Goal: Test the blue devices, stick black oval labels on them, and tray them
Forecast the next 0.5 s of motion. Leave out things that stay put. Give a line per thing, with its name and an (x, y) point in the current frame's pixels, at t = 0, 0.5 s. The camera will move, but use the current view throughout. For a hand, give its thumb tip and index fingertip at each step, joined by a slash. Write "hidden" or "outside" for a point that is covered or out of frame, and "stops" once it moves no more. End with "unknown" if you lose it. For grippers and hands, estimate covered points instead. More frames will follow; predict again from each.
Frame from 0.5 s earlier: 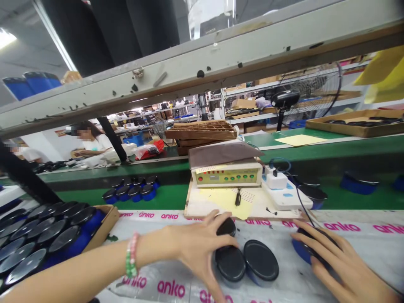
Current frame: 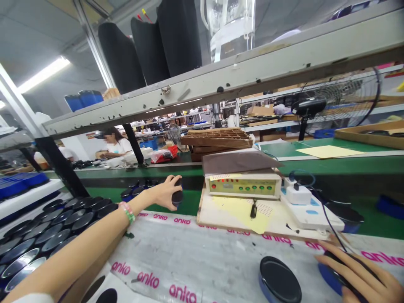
left hand: (177, 210)/(183, 194) (181, 202)/(188, 187)

